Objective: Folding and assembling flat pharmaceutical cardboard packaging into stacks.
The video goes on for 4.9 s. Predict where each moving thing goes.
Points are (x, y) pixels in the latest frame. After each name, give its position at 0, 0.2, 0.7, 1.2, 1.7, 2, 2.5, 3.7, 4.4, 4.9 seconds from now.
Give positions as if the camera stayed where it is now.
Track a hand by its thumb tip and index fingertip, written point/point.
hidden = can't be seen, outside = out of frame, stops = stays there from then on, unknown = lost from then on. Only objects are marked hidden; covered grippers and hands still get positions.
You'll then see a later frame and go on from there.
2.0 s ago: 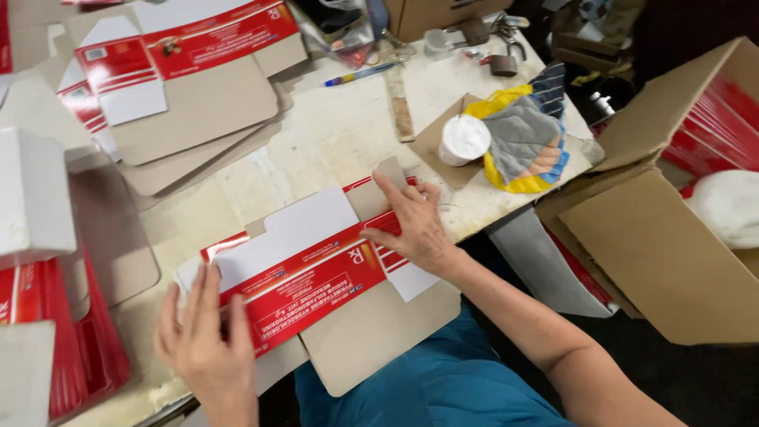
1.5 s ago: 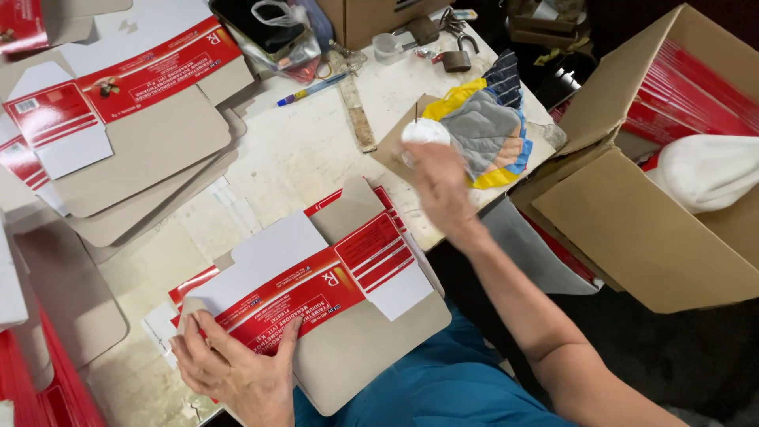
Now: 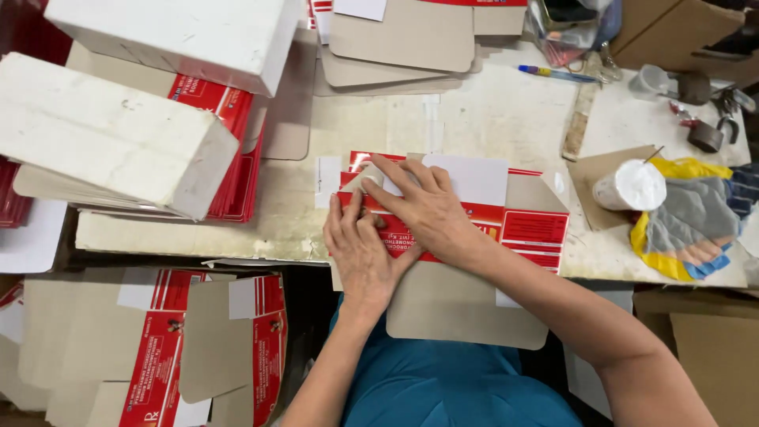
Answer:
red and white flat carton: (451, 243) (449, 241) (475, 252) (498, 254) (472, 261) (454, 252) (470, 254) stops
red and white flat carton: (409, 28) (409, 28) (409, 28) (409, 28) (409, 28) (409, 28) (421, 19) (442, 152) (442, 152) (448, 165)
left hand: (424, 242)/(372, 211) (427, 250)/(374, 215) (453, 204)/(468, 159) (505, 263)/(481, 265) (455, 244)/(457, 232) (447, 224)/(436, 180) (479, 231)/(459, 164) (469, 248)/(453, 209) (470, 232)/(447, 210) (462, 231)/(436, 197)
right hand: (399, 211)/(369, 180) (475, 214)/(463, 187) (546, 232)/(631, 162) (473, 209)/(452, 128) (538, 196)/(529, 127) (511, 178)/(527, 131) (434, 91)/(419, 11) (542, 239)/(579, 188) (516, 233)/(526, 185) (515, 227)/(497, 183)

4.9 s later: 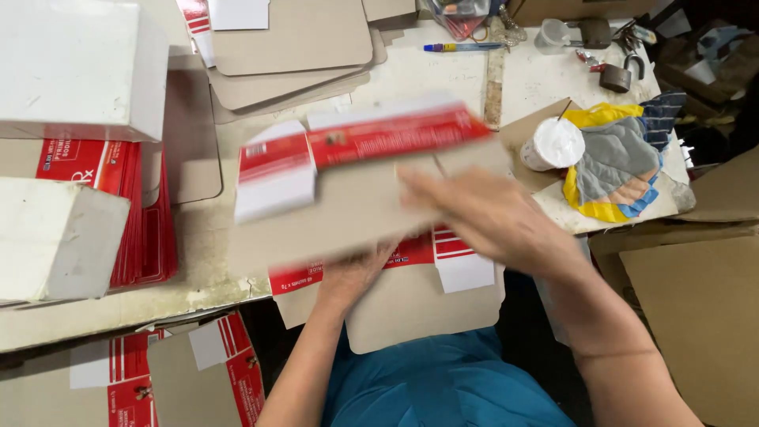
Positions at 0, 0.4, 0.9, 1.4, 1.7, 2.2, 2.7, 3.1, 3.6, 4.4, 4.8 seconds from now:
red and white flat carton: (362, 178) (368, 198) (463, 228) (389, 238) (406, 256) (379, 244) (396, 241) (396, 243) (397, 245) (404, 244) (408, 242)
left hand: (405, 232)/(372, 202) (335, 233)/(338, 217) (362, 201)/(322, 154) (258, 215)/(287, 182) (319, 224)/(331, 204) (291, 242)/(229, 201) (357, 252)/(311, 204) (369, 262)/(302, 216) (370, 264)/(304, 217) (376, 256)/(318, 236) (377, 257)/(320, 241)
right hand: (442, 226)/(411, 188) (475, 164)/(529, 83) (608, 224)/(705, 92) (476, 235)/(526, 129) (468, 231)/(518, 142) (437, 228)/(488, 163) (438, 218)/(490, 153) (550, 169)/(547, 132) (521, 176)/(509, 153) (394, 211)/(364, 183) (402, 215)/(369, 213)

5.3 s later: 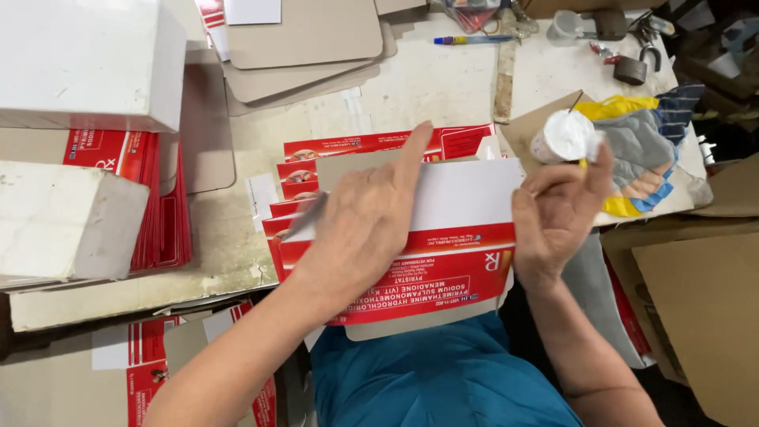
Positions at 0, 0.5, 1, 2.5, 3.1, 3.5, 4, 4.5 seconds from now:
red and white flat carton: (417, 243) (427, 252) (434, 260) (284, 245) (284, 245) (284, 245) hidden hidden
red and white flat carton: (306, 28) (306, 28) (306, 28) (369, 211) (488, 200) (416, 236) (392, 231) (403, 239)
left hand: (394, 190)/(414, 128) (446, 265)/(425, 266) (451, 233)/(433, 229) (404, 219)/(376, 170) (336, 196)/(307, 152) (316, 211)/(333, 171) (309, 212)/(276, 170) (371, 248)/(308, 203)
right hand: (530, 191)/(613, 143) (433, 222)/(408, 120) (458, 215)/(425, 115) (473, 225)/(440, 165) (677, 144)/outside (473, 208)/(526, 122) (440, 202)/(483, 139) (524, 162)/(532, 126)

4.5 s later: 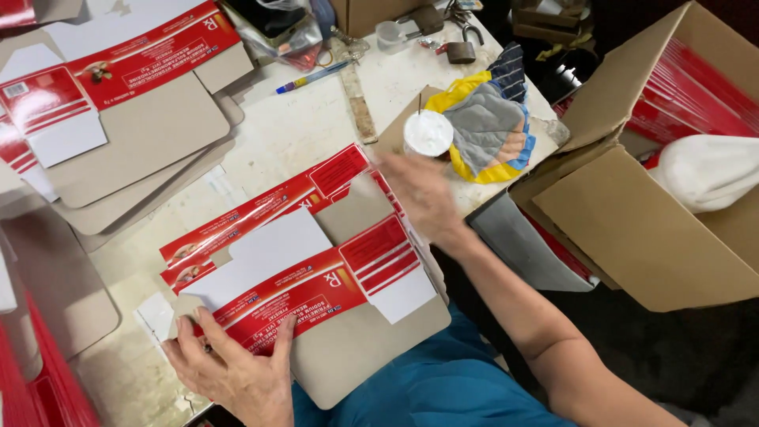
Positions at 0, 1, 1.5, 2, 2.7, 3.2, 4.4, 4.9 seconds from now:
red and white flat carton: (323, 297) (313, 296) (312, 301) (302, 313) (332, 306) (338, 318) (314, 306) (314, 306)
red and white flat carton: (125, 101) (125, 101) (125, 101) (125, 101) (125, 101) (125, 101) (147, 142) (282, 286)
left hand: (295, 321)/(202, 314) (293, 317)/(209, 323) (288, 311)/(215, 327) (268, 295)/(237, 244) (356, 309)/(338, 322) (326, 300)/(315, 295) (336, 275)/(279, 229) (244, 275)/(214, 249)
right hand: (397, 180)/(387, 148) (402, 198)/(379, 192) (242, 309)/(184, 305) (376, 228)/(425, 154) (310, 264)/(225, 207) (355, 235)/(306, 168) (245, 176)/(173, 174) (378, 171)/(401, 78)

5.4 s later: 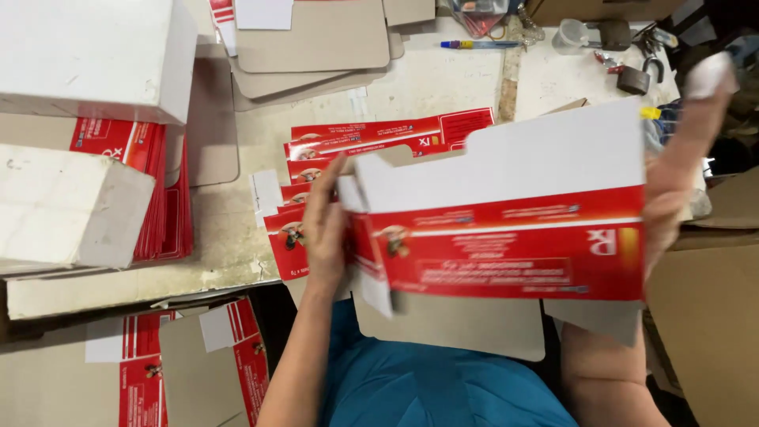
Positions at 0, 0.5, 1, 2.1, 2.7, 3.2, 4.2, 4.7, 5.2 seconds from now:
red and white flat carton: (492, 237) (385, 240) (413, 231) (408, 236) (403, 234) (398, 245) (435, 248) (399, 261) (273, 244)
left hand: (337, 199)/(326, 155) (233, 230)/(284, 205) (370, 252)/(318, 201) (384, 250)/(315, 201) (384, 241)/(324, 221) (393, 234)/(369, 200) (460, 254)/(439, 255) (369, 234)/(366, 223) (424, 225)/(397, 162)
right hand: (622, 185)/(690, 83) (447, 210)/(506, 144) (454, 210)/(509, 142) (535, 173)/(515, 154) (351, 198)/(314, 181) (474, 208)/(539, 152) (414, 199)/(359, 150) (470, 173)/(480, 115) (365, 108)/(359, 26)

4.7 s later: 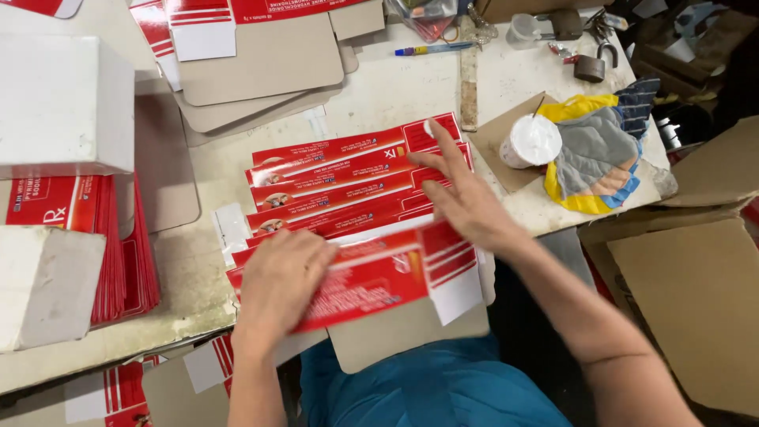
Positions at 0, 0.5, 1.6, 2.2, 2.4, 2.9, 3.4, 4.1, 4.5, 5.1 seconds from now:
red and white flat carton: (370, 287) (234, 285) (234, 285) (234, 285) (234, 285) (234, 285) (234, 285) hidden hidden hidden
red and white flat carton: (266, 43) (266, 43) (381, 213) (415, 239) (418, 247) (399, 250) (382, 268) (367, 248) (373, 249) (374, 250)
left hand: (339, 259)/(335, 248) (396, 243)/(361, 182) (312, 224)/(283, 190) (252, 245)/(264, 195) (275, 245)/(280, 199) (247, 213)/(269, 206) (269, 265)/(294, 263) (289, 243)/(225, 197) (356, 267)/(280, 231) (352, 269)/(277, 233)
right hand: (437, 187)/(442, 127) (324, 128)/(306, 47) (487, 143)/(563, 58) (479, 183)/(525, 110) (459, 196)/(493, 131) (481, 172)/(521, 86) (476, 207)/(502, 138) (417, 215)/(458, 143) (434, 201)/(486, 128) (496, 178)/(468, 159)

